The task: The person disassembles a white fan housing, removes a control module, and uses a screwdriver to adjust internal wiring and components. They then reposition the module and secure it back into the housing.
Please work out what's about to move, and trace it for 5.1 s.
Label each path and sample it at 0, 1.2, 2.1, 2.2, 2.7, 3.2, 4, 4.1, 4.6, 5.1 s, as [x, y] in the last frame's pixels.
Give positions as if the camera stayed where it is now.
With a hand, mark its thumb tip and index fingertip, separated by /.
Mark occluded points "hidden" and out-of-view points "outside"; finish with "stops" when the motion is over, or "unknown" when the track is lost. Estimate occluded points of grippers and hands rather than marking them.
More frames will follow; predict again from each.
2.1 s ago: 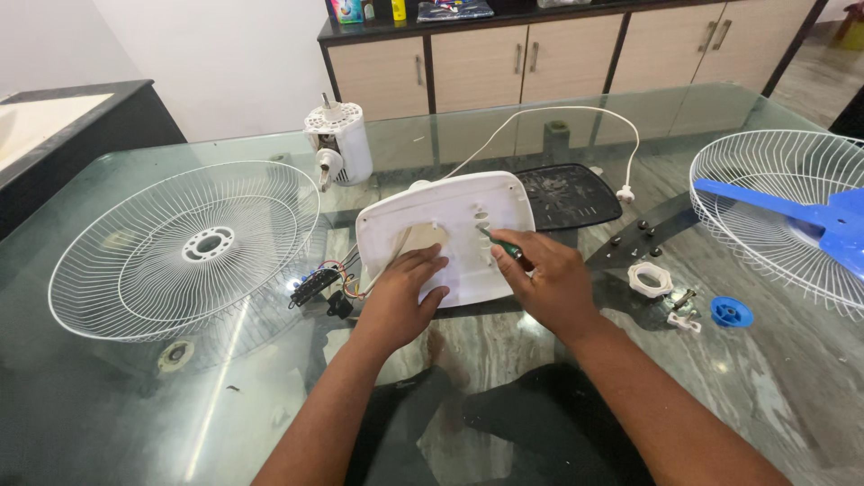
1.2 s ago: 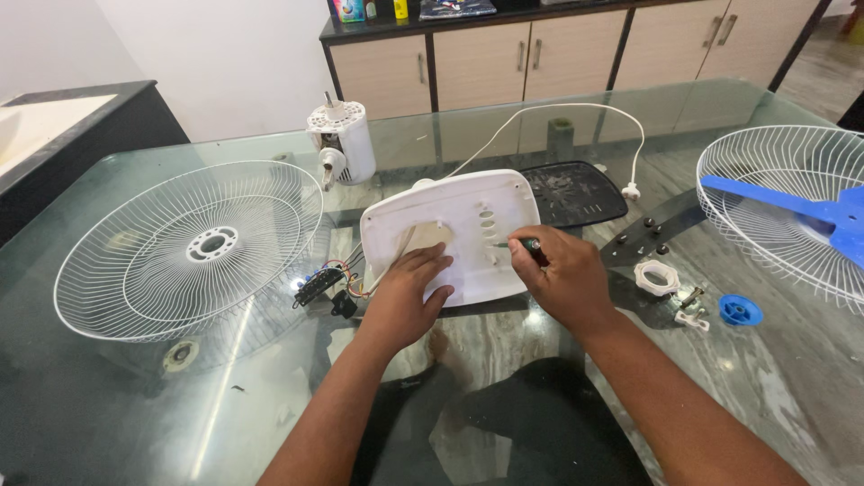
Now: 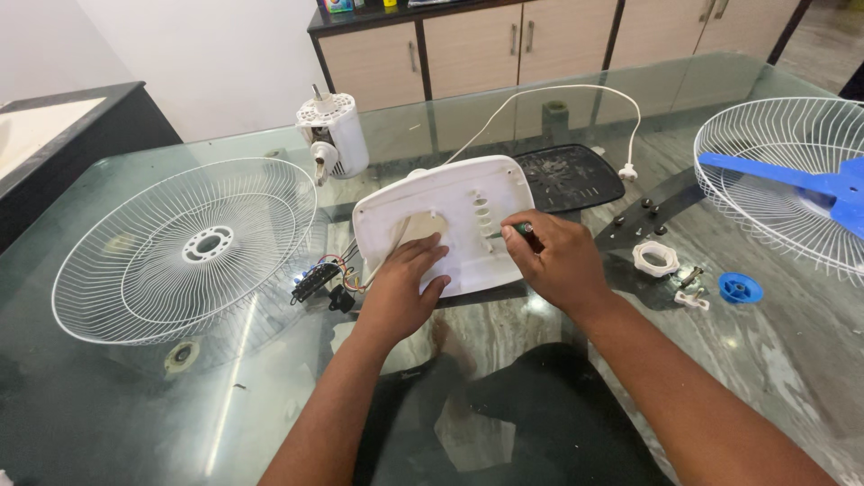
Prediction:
green screwdriver: [518, 229] [495, 208] [478, 200] [483, 205] [473, 228] [490, 261] [558, 168] [568, 151] [552, 182] [547, 186]
black switch module with blue buttons: [315, 281] [315, 281] [315, 281] [315, 281] [315, 281] [315, 281] [315, 281] [315, 281] [326, 266] [297, 240]
left hand: [444, 282]/[444, 250] [443, 278]/[446, 250] [441, 273]/[444, 249] [439, 268]/[443, 248] [440, 257]/[432, 254] [393, 244]/[405, 222] [300, 262]/[311, 237] [311, 267]/[316, 239] [331, 297]/[327, 247] [319, 256]/[298, 214]
right hand: [504, 232]/[507, 225] [493, 243]/[489, 210] [516, 237]/[487, 217] [517, 237]/[489, 219] [506, 237]/[482, 233] [486, 266]/[482, 254] [567, 193]/[547, 183] [578, 193]/[562, 176] [541, 208]/[548, 174] [532, 219]/[544, 175]

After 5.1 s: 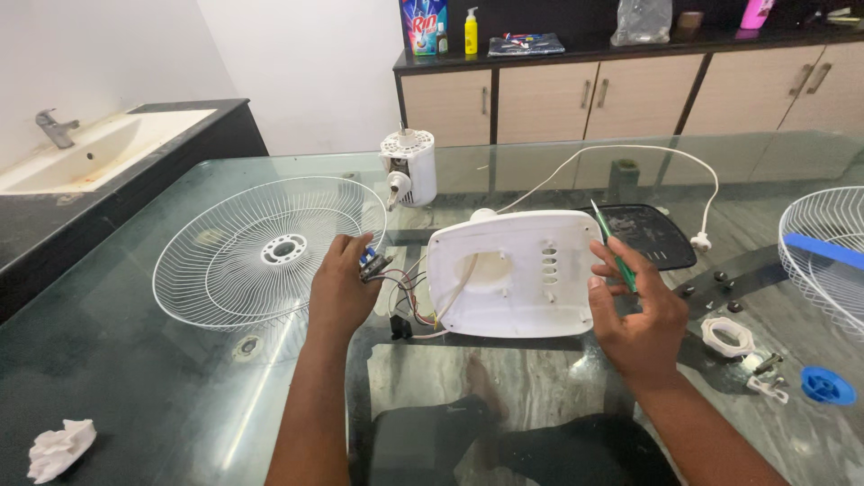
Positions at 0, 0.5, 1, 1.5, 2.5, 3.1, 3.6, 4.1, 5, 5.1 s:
white fan base housing: [514, 271] [532, 268] stops
green screwdriver: [616, 250] [608, 242] [592, 253] [578, 293] [566, 327] [587, 305] [591, 302] [593, 309] stops
black switch module with blue buttons: [373, 263] [388, 243] [432, 246] [484, 262] [517, 289] [526, 275] [529, 272] [539, 280] [542, 295] [542, 295]
left hand: [380, 279]/[370, 238] [407, 248]/[379, 219] [429, 260]/[410, 224] [458, 280]/[466, 223] [484, 295]/[500, 251] [442, 262]/[436, 237] [454, 273]/[443, 253] [458, 276]/[448, 282] [438, 281]/[423, 305] [444, 283]/[432, 303]
right hand: [595, 279]/[614, 239] [592, 283]/[602, 242] [584, 282]/[585, 246] [567, 291]/[569, 282] [530, 313]/[534, 303] [550, 293]/[547, 290] [558, 291]/[560, 283] [571, 289]/[576, 289] [566, 290]/[569, 285] [565, 289]/[568, 284]

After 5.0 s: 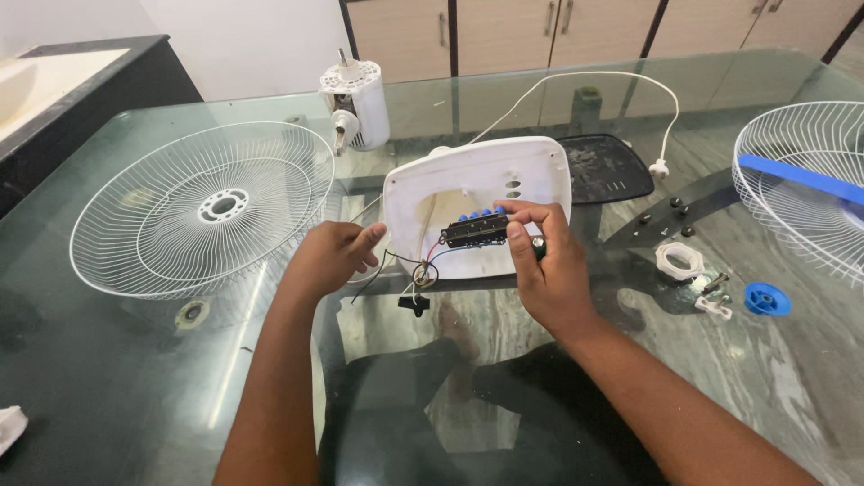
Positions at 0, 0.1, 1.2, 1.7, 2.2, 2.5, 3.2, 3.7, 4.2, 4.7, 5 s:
white fan base housing: [475, 203] [475, 203] [470, 199] [472, 203] [474, 202] [485, 200] [511, 189] [538, 153] [566, 125] [548, 134] [533, 139]
green screwdriver: [537, 246] [537, 245] [487, 281] [607, 205] [567, 222] [574, 214] [603, 205] [623, 200] [641, 201] [626, 205] [601, 216]
black switch module with blue buttons: [477, 231] [476, 232] [427, 323] [415, 353] [382, 319] [343, 304] [372, 293] [388, 285] [495, 264] [473, 276] [478, 295]
beige sleeved wire bundle: [427, 239] [427, 239] [416, 225] [412, 228] [396, 205] [406, 211] [438, 202] [450, 146] [474, 125] [481, 164] [480, 178]
white power cord with plug: [572, 73] [572, 73] [572, 73] [555, 49] [548, 43] [542, 32] outside stops
left hand: [383, 227]/[371, 254] [390, 228]/[381, 251] [406, 257]/[402, 266] [386, 263]/[393, 238] [346, 220]/[353, 203] [288, 199]/[297, 196] [392, 213]/[389, 211] [413, 225]/[404, 219] [410, 199]/[404, 205] [438, 220]/[454, 217] [464, 247]/[480, 232]
right hand: [512, 225]/[516, 219] [511, 224]/[515, 218] [446, 305]/[448, 287] [560, 186]/[577, 173] [540, 214]/[557, 203] [557, 207]/[568, 205] [589, 194]/[597, 195] [606, 185]/[606, 192] [625, 175]/[625, 166] [608, 184]/[600, 176] [581, 197]/[574, 191]

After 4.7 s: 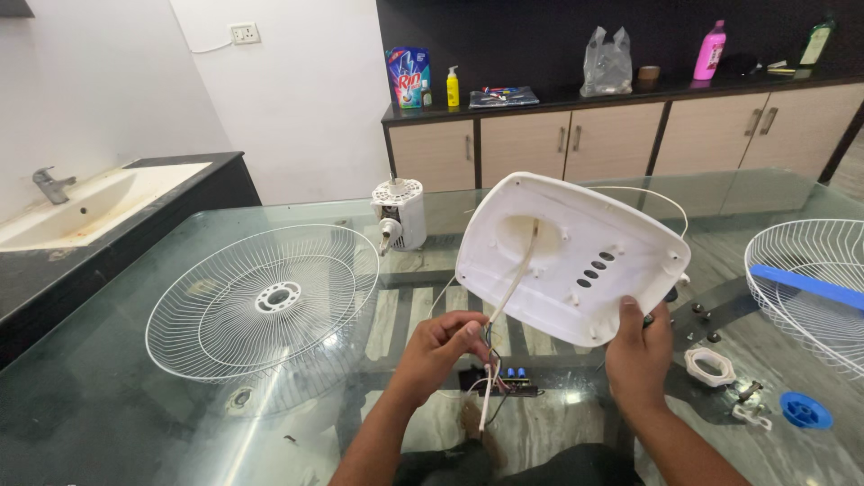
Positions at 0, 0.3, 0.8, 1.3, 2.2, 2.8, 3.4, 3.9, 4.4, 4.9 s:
white fan base housing: [571, 257] [557, 259] [554, 262] [543, 270] [527, 281] [513, 294] [496, 271] [489, 279] [470, 292] [470, 306]
green screwdriver: [648, 320] [626, 328] [622, 328] [619, 327] [606, 332] [599, 332] [595, 334] [589, 335] [560, 360] hidden
black switch module with blue buttons: [506, 382] [512, 403] [506, 393] [505, 407] [473, 410] [471, 410] [470, 405] [470, 402] [474, 395] [466, 393]
beige sleeved wire bundle: [514, 281] [514, 294] [506, 292] [489, 289] [477, 291] [471, 299] [464, 301] [449, 295] [529, 189] [567, 238]
left hand: [474, 327]/[488, 324] [498, 354]/[512, 339] [495, 344]/[488, 344] [468, 313]/[477, 339] [456, 312]/[463, 304] [452, 312]/[461, 306] [462, 314]/[464, 309] [446, 304]/[456, 304] [419, 296]/[436, 301] [394, 288]/[441, 296]
right hand: [629, 301]/[621, 292] [605, 310]/[598, 303] [600, 314]/[598, 303] [598, 314]/[595, 301] [585, 318]/[578, 310] [577, 319]/[574, 312] [577, 319]/[589, 305] [573, 326]/[584, 305] [540, 355]/[556, 328] [491, 388]/[513, 360]

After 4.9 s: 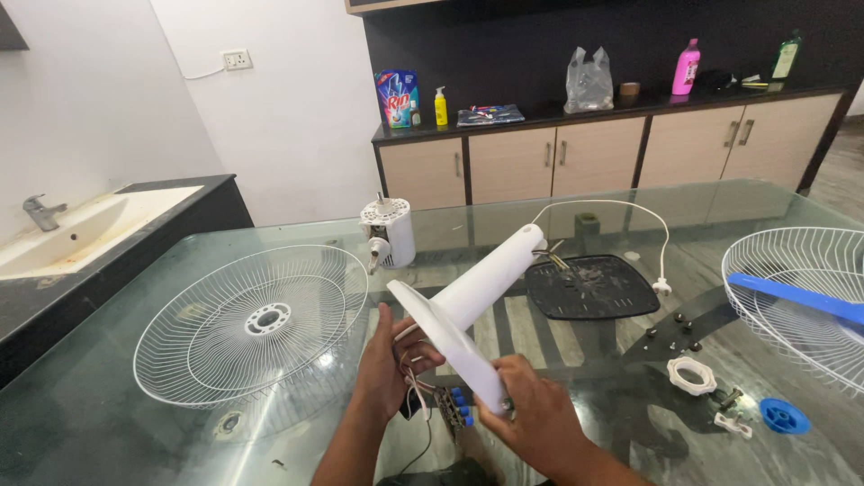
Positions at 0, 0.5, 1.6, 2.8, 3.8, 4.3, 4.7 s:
white fan base housing: [456, 321] [456, 338] [493, 362] [492, 366] [497, 368] [480, 364] [482, 362]
green screwdriver: hidden hidden [668, 341] [681, 317] [690, 318] [799, 323] [846, 325]
beige sleeved wire bundle: [551, 252] [541, 247] [610, 293] [649, 296] [668, 301] [703, 269] [730, 268]
left hand: [382, 305]/[430, 312] [411, 337]/[428, 336] [444, 360]/[462, 360] [446, 364]/[464, 365] [448, 359]/[463, 365] [433, 349]/[449, 360] [431, 347]/[448, 361]
right hand: [478, 404]/[499, 375] [473, 404]/[497, 366] [614, 299]/[630, 290] [611, 307]/[632, 279] [642, 293]/[646, 296] [770, 271]/[770, 281] [828, 271]/[835, 279]

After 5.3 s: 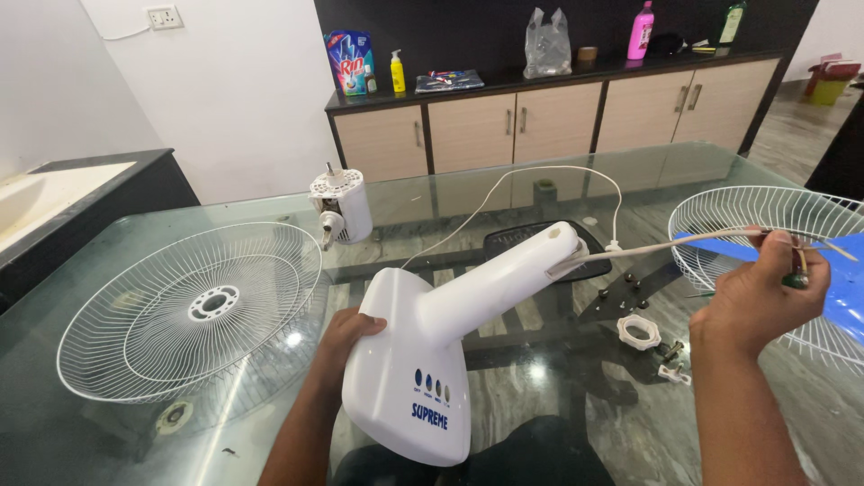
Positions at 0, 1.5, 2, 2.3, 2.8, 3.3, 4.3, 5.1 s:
white fan base housing: [429, 331] [413, 327] [409, 328] [409, 326] [405, 323] [416, 324] [462, 303] [459, 300]
green screwdriver: [795, 279] [702, 281] [748, 280] [720, 277] [715, 293] [487, 371] hidden [500, 347]
black switch module with blue buttons: hidden hidden hidden hidden hidden hidden [386, 372] [397, 340]
beige sleeved wire bundle: [682, 240] [621, 228] [642, 235] [623, 233] [588, 231] [587, 234] [565, 304] [565, 306]
left hand: [376, 323]/[397, 331] [357, 320]/[383, 319] [356, 319]/[378, 321] [354, 320]/[377, 321] [349, 314]/[377, 311] [338, 294]/[371, 298] [359, 386]/[368, 346] [394, 347]/[390, 336]
right hand: [778, 235]/[784, 243] [682, 240]/[687, 244] [720, 239]/[722, 250] [694, 241]/[695, 249] [685, 264]/[721, 256] [446, 402]/[462, 325] [460, 362]/[482, 303] [457, 362]/[483, 300]

